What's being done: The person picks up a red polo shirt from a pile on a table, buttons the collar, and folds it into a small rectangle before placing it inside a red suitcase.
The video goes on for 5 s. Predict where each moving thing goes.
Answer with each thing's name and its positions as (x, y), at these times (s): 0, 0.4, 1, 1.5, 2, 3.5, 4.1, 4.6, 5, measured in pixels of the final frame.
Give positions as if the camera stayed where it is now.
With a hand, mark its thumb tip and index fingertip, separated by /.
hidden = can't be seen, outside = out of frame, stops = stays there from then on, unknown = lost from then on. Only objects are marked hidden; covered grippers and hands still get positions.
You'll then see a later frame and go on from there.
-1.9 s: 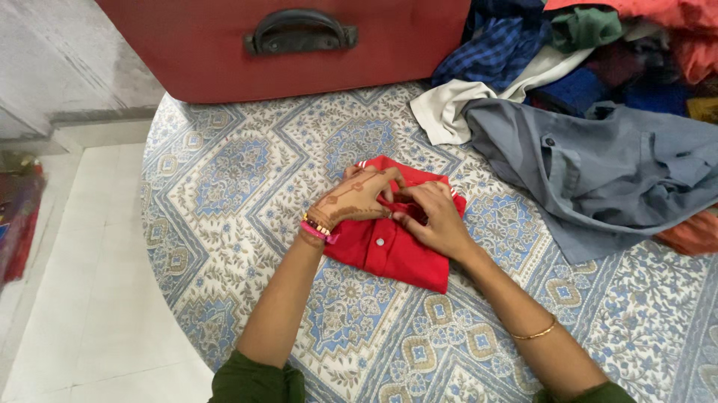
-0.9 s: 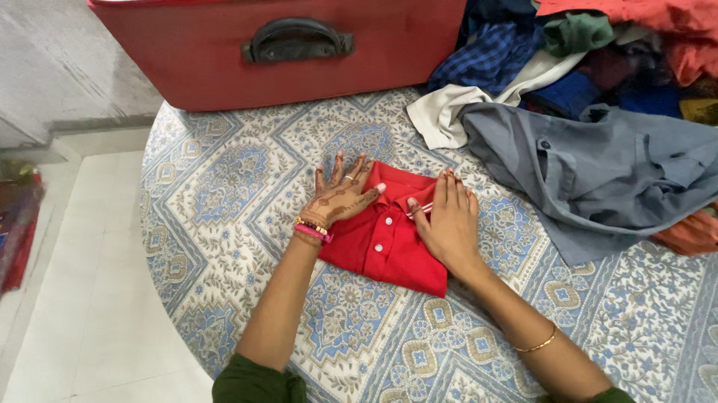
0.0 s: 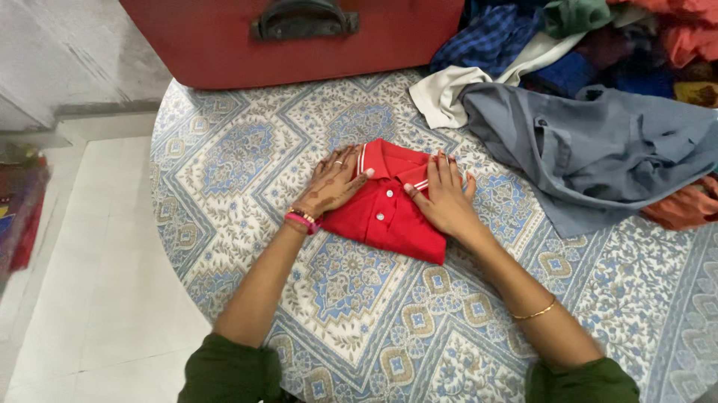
red polo shirt: (390, 203) (397, 201) (403, 207) (402, 206) (404, 208) (400, 205) (401, 207) stops
left hand: (371, 176)/(358, 143) (338, 246)/(357, 207) (351, 249)/(372, 226) (389, 235)/(394, 195) (382, 235)/(395, 203) (393, 229)/(386, 210) (387, 248)/(389, 214) (385, 219)/(368, 167) (384, 222)/(366, 173)
right hand: (408, 188)/(435, 156) (407, 267)/(398, 223) (443, 265)/(422, 234) (396, 254)/(401, 204) (395, 262)/(398, 220) (395, 254)/(393, 239) (411, 246)/(423, 206) (418, 231)/(438, 185) (418, 233)/(440, 187)

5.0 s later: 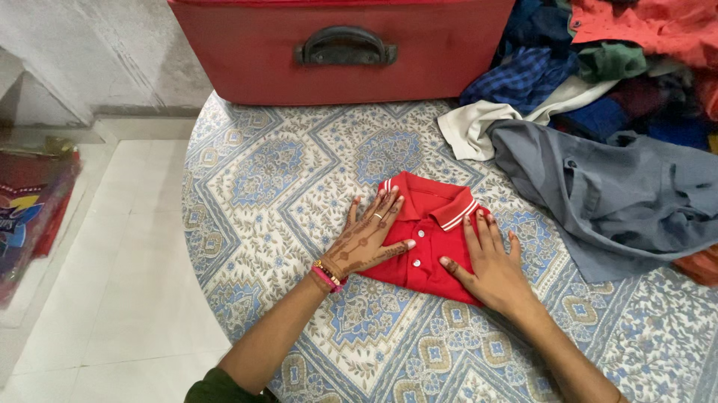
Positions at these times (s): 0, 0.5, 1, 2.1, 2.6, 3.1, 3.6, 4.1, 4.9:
left hand: (412, 247)/(398, 196) (413, 248)/(398, 196) (417, 219)/(401, 183) (406, 201)/(389, 169) (396, 201)/(374, 200) (397, 204)/(381, 192) (394, 209)/(378, 185) (395, 232)/(405, 187) (384, 235)/(402, 191)
right hand: (445, 261)/(471, 216) (443, 245)/(469, 202) (441, 235)/(467, 195) (470, 216)/(478, 187) (484, 220)/(491, 212) (481, 220)/(491, 204) (476, 232)/(485, 229) (475, 231)/(482, 213) (475, 244)/(471, 201)

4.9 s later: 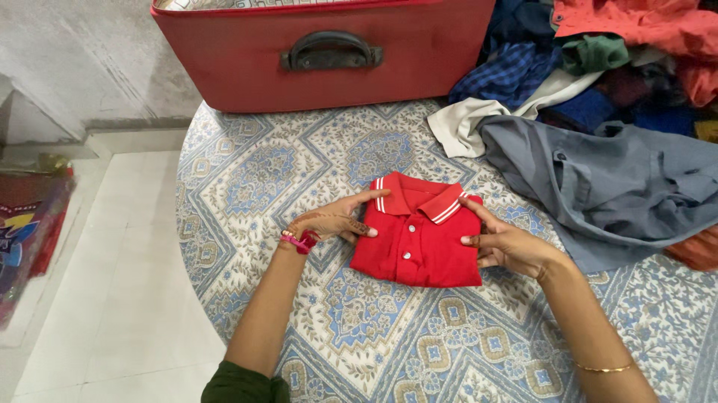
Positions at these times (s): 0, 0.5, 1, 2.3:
red polo shirt: (420, 232) (417, 227) (364, 136) (273, 10)
left hand: (375, 237)/(391, 192) (368, 233)/(384, 187) (299, 139)/(316, 86) (229, 8)/outside
right hand: (466, 242)/(460, 199) (464, 241)/(458, 194) (428, 141)/(413, 93) (316, 6)/outside

